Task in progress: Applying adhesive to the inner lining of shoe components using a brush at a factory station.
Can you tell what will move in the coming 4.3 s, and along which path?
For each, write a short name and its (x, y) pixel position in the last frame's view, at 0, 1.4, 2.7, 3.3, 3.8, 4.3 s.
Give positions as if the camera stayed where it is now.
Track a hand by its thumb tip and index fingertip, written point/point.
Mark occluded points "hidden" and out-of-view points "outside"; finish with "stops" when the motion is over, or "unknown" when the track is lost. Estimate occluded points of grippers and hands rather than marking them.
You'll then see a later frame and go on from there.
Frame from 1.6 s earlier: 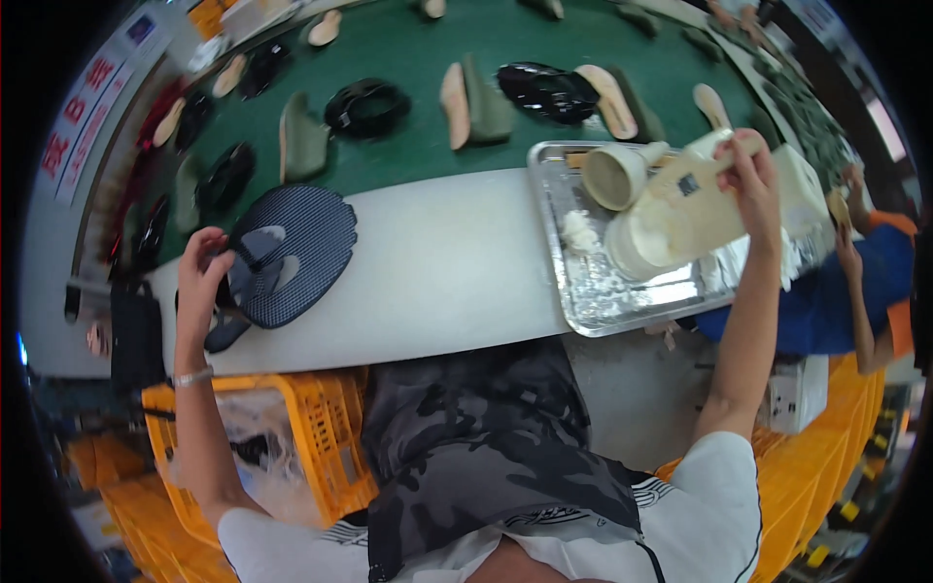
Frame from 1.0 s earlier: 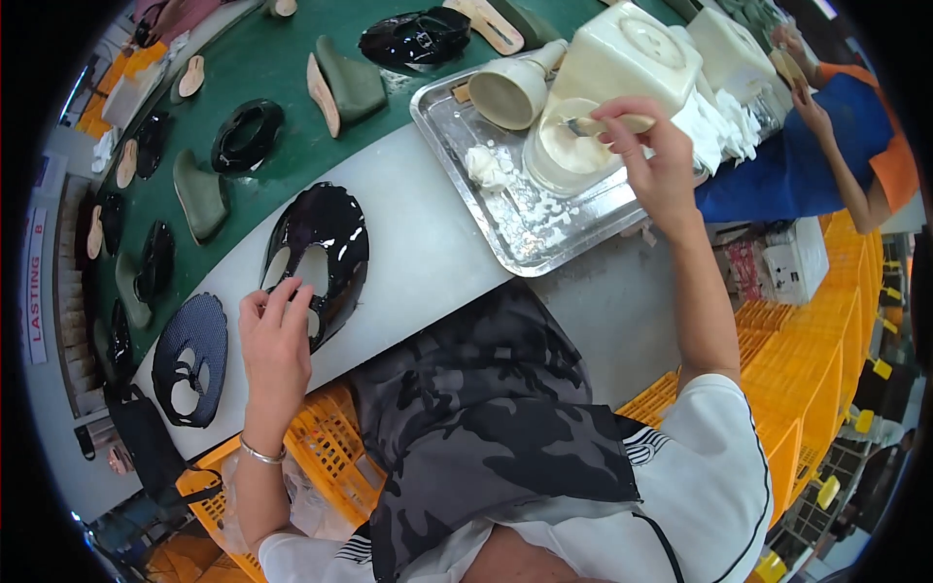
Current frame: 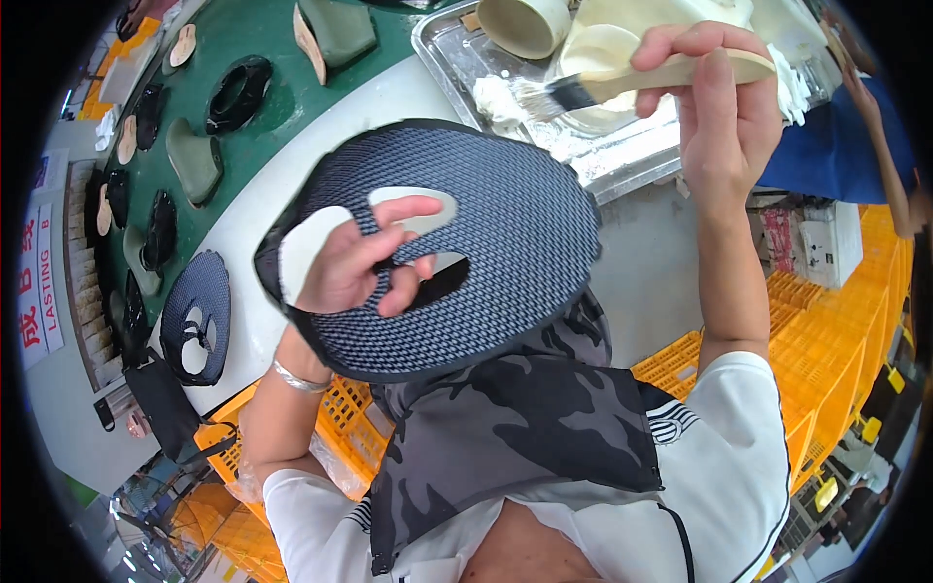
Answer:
wooden-handled glue brush: (641, 79) (729, 150) (746, 187) (725, 195) (738, 196) (694, 269)
glossy black mesh-lined shoe upper: (430, 248) (477, 276) (444, 194) (417, 158) (471, 213) (486, 249)
left hand: (393, 227)/(434, 212) (458, 255)/(473, 236) (424, 228)/(412, 171) (414, 201)/(389, 145) (459, 231)/(457, 195) (435, 279)/(445, 208)
right hand: (721, 64)/(680, 40) (670, 100)/(653, 76) (731, 141)/(711, 133) (700, 134)/(681, 129) (691, 137)/(676, 130) (681, 182)/(664, 173)

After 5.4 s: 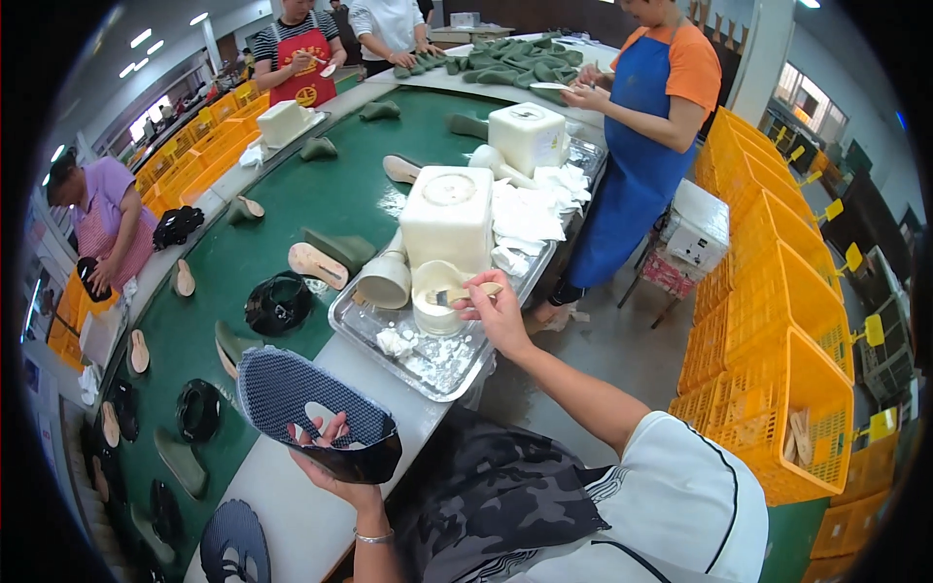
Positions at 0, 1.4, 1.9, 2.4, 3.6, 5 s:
wooden-handled glue brush: (464, 294) (473, 297) (473, 297) (473, 297) (473, 297) (442, 286)
glossy black mesh-lined shoe upper: (318, 415) (319, 390) (328, 188) (347, 238) (343, 253) (343, 253)
glossy black mesh-lined shoe upper: (235, 544) (235, 544) (235, 544) (235, 544) (235, 544) (309, 450)
left hand: (326, 437)/(294, 422) (369, 432)/(330, 414) (302, 413)/(285, 401) (305, 413)/(288, 402) (313, 436)/(300, 427) (328, 492)/(301, 468)
right hand: (474, 286)/(475, 283) (420, 379)/(408, 396) (339, 192)/(350, 193) (331, 221)/(333, 216) (455, 389)/(463, 401) (450, 288)/(441, 281)

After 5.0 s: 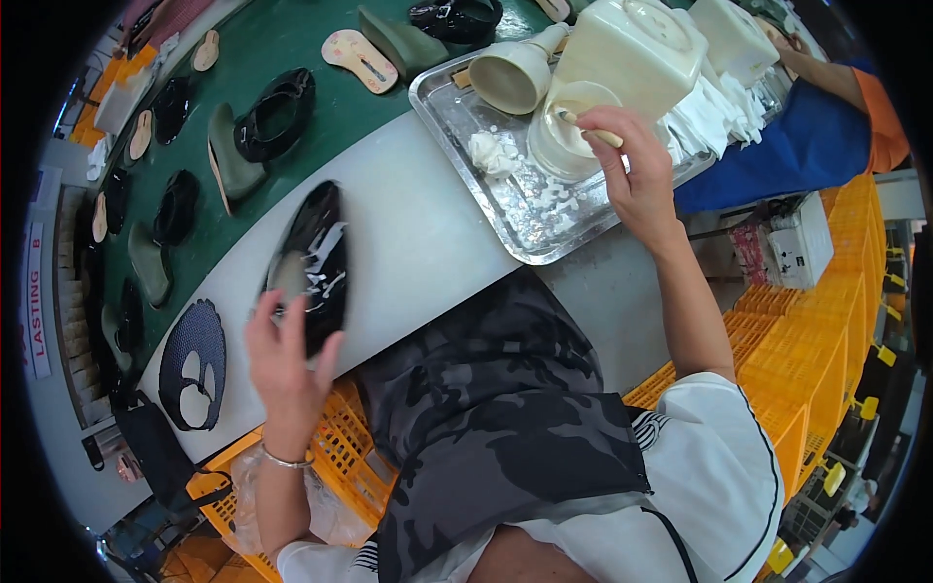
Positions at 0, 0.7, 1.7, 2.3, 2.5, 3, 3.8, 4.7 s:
wooden-handled glue brush: (589, 127) (637, 133) (605, 172) (629, 176) (611, 166) (657, 212) (716, 148) (660, 209)
glossy black mesh-lined shoe upper: (308, 270) (301, 270) (499, 304) (492, 319) (492, 316) (487, 289) (486, 253) (464, 191)
left hand: (315, 333)/(288, 300) (270, 285)/(269, 260) (487, 292)/(509, 267) (475, 300)/(490, 264) (477, 298)/(484, 258) (470, 296)/(460, 252) (480, 288)/(458, 227) (474, 228)/(446, 175)
right hand: (598, 135)/(593, 121) (686, 119)/(664, 112) (614, 174)/(593, 154) (652, 163)/(623, 149) (650, 155)/(621, 143) (686, 204)/(669, 191) (777, 170)/(759, 134) (697, 183)/(685, 175)

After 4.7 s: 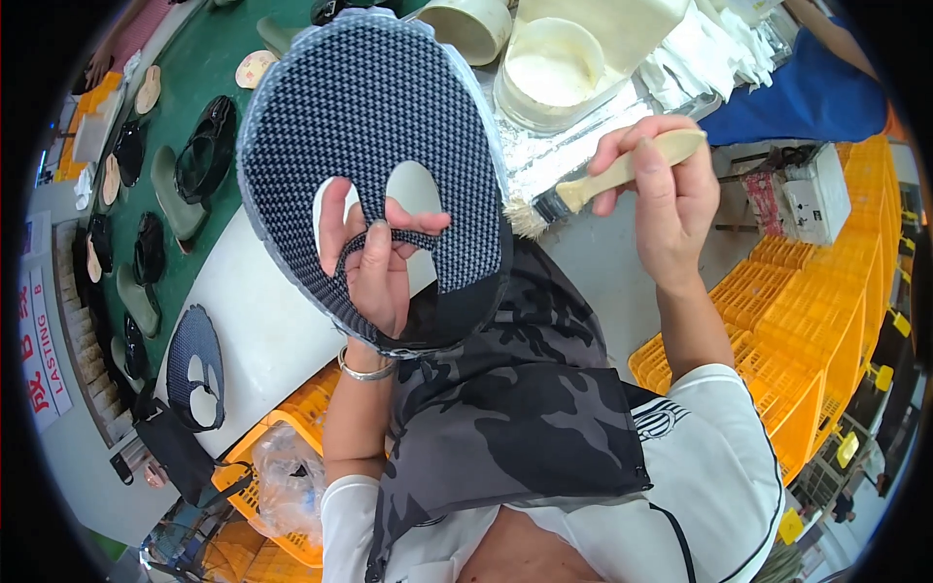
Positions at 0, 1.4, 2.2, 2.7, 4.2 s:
wooden-handled glue brush: (605, 178) (489, 199) (521, 79) (535, 146) (606, 110)
glossy black mesh-lined shoe upper: (376, 182) (287, 78) (292, 245) (330, 274) (353, 174)
left hand: (379, 229)/(346, 174) (280, 162)/(254, 136) (293, 266)/(307, 136) (327, 287)/(316, 153) (409, 208)/(418, 175)
right hand: (654, 140)/(638, 130) (487, 203)/(458, 176) (536, 59)/(543, 27) (537, 113)/(535, 90) (509, 231)/(470, 235)

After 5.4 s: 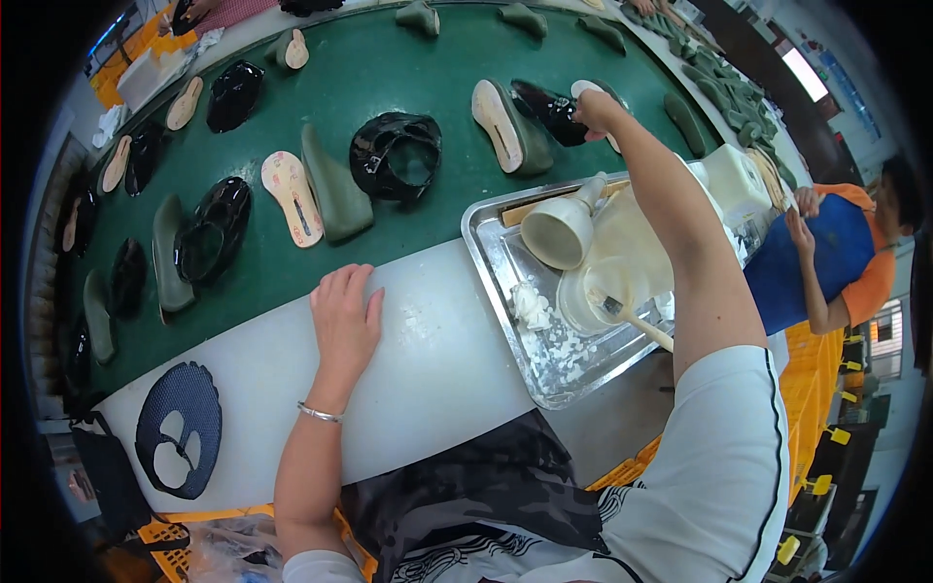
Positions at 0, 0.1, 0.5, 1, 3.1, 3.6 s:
glossy black mesh-lined shoe upper: (548, 112) (552, 123) (538, 133) stops
right hand: (571, 116)/(581, 118) (573, 120)/(582, 121) (652, 152)/(633, 45) unknown

